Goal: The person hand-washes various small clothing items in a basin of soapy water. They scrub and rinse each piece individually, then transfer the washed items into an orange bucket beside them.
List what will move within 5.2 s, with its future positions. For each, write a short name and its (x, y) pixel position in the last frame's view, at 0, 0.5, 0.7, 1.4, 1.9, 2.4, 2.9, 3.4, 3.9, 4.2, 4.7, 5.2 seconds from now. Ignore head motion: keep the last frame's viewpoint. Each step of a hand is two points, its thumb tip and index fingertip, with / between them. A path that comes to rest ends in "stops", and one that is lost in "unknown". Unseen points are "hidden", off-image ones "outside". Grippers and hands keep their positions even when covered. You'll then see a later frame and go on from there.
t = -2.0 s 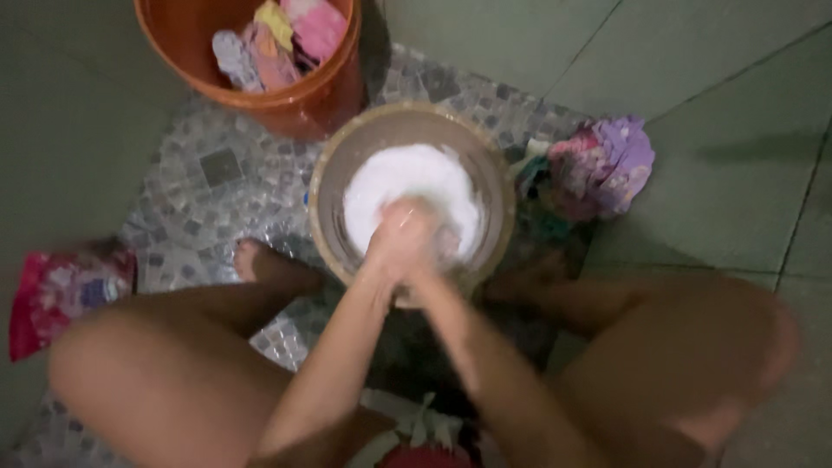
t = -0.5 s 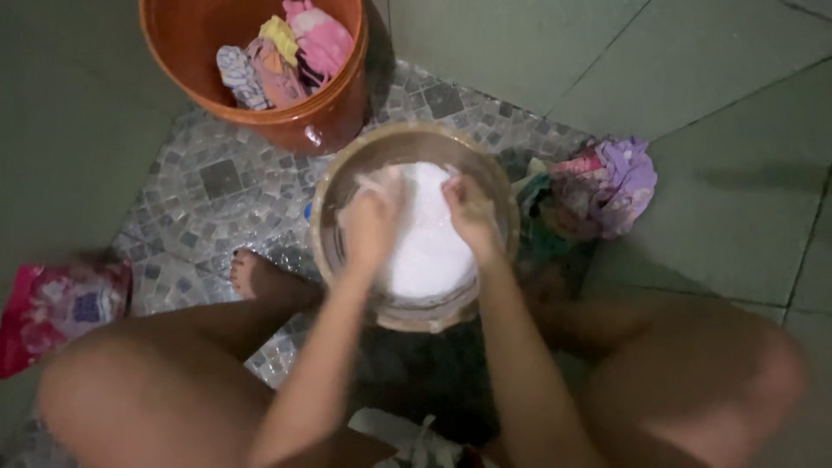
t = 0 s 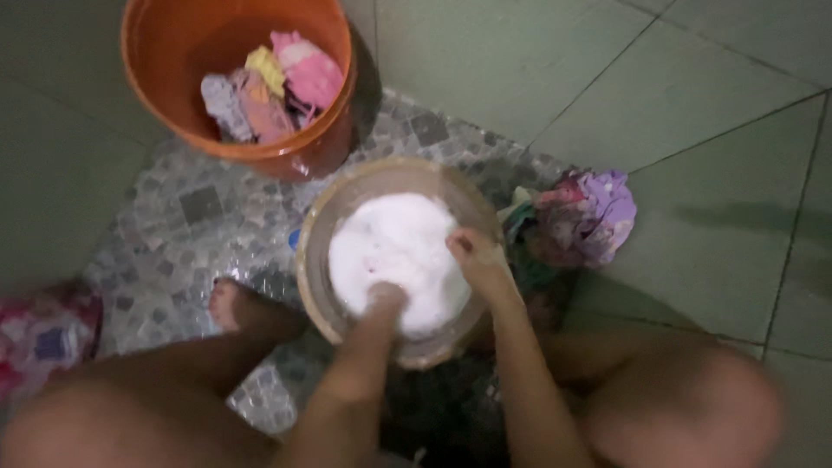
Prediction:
pale pink garment with colorful print: (384, 227) (403, 238) (392, 237) (373, 232) (360, 228) (368, 251) (415, 255) (391, 240) (373, 231) (366, 224) (389, 226) (397, 237)
left hand: (407, 298)/(398, 295) (374, 214)/(404, 212) (385, 212)/(409, 204) (346, 213)/(369, 210) (328, 214)/(349, 211) (407, 273)/(394, 264) (363, 259)/(368, 271) (327, 210)/(359, 186) (347, 236)/(349, 183) (309, 214)/(324, 172) (304, 228)/(321, 171) (302, 206)/(330, 207)
right hand: (449, 238)/(451, 235) (457, 213)/(451, 207) (390, 245)/(415, 199) (406, 238)/(404, 220) (402, 251)/(388, 227) (426, 248)/(377, 240) (457, 246)/(415, 222) (458, 258)/(427, 223) (435, 261)/(435, 253) (460, 243)/(436, 230) (472, 223)/(473, 213) (507, 222)/(485, 214)

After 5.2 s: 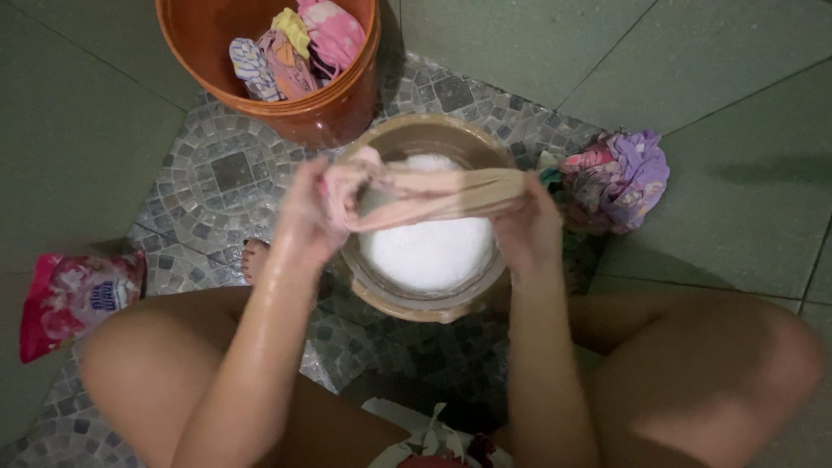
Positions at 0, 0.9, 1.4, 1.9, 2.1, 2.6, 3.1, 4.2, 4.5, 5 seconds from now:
pale pink garment with colorful print: (419, 194) (400, 206) (415, 216) (419, 232) (388, 209) (411, 217) (407, 199) (429, 209) (408, 205) (425, 225)
left hand: (329, 162)/(355, 163) (363, 177)/(387, 178) (412, 209)/(427, 212) (396, 213)/(405, 211) (351, 191)/(366, 184) (402, 204)/(416, 200) (360, 212)/(361, 190) (407, 208)/(414, 221) (371, 186)/(396, 186) (413, 214)/(426, 216)
right hand: (528, 179)/(506, 172) (389, 239)/(400, 201) (387, 224)/(393, 228) (424, 250)/(423, 214) (401, 238)/(407, 211) (382, 208)/(386, 211) (450, 188)/(447, 198) (482, 197)/(486, 165) (421, 230)/(426, 205) (416, 190)/(418, 198)

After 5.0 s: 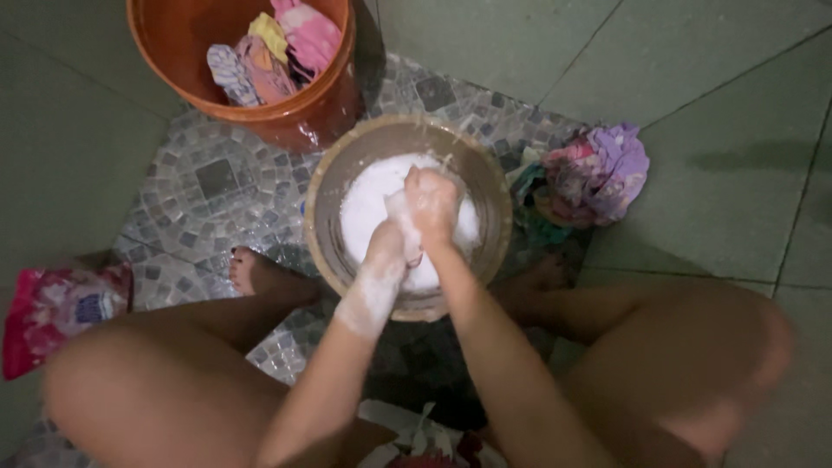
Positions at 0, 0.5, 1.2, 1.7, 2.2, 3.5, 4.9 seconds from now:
pale pink garment with colorful print: (410, 224) (406, 232) (392, 234) (388, 223) (402, 224) (403, 183) (294, 52)
left hand: (398, 213)/(411, 215) (385, 215)/(401, 221) (380, 223)/(386, 204) (378, 213)/(389, 213) (399, 267)/(395, 261) (423, 234)/(432, 204) (405, 281)/(396, 251)
right hand: (399, 188)/(402, 196) (425, 197)/(430, 190) (332, 248)/(349, 252) (368, 200)/(374, 214) (421, 246)/(427, 240) (366, 187)/(359, 164) (379, 193)/(388, 198)

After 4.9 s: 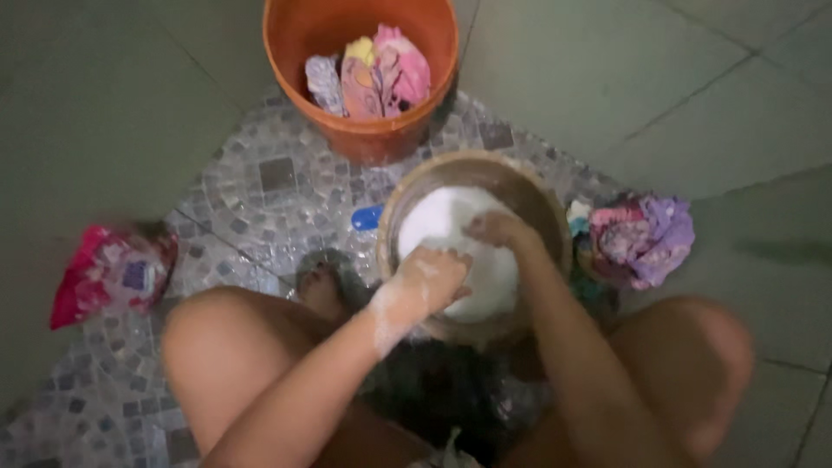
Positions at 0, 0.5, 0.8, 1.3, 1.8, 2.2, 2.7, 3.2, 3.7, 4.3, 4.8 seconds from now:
dusty pink garment with faint spots: hidden hidden (476, 249) (515, 229) (488, 232) (495, 253) (460, 219) (472, 253) (467, 248) (473, 222) (485, 265)
left hand: (466, 297)/(461, 268) (457, 249)/(454, 238) (477, 244)/(480, 224) (498, 220)/(502, 197) (467, 215)/(479, 209) (485, 230)/(493, 228) (434, 186)/(460, 184) (466, 226)/(476, 231) (456, 222)/(473, 229) (428, 211)/(420, 205) (485, 270)/(490, 258)
right hand: (446, 212)/(451, 218) (457, 280)/(464, 281) (496, 240)/(486, 240) (527, 222)/(515, 199) (530, 233)/(516, 213) (469, 219)/(464, 186) (480, 258)/(484, 231) (472, 209)/(483, 201) (504, 207)/(499, 214) (561, 206)/(562, 199) (487, 282)/(489, 244)

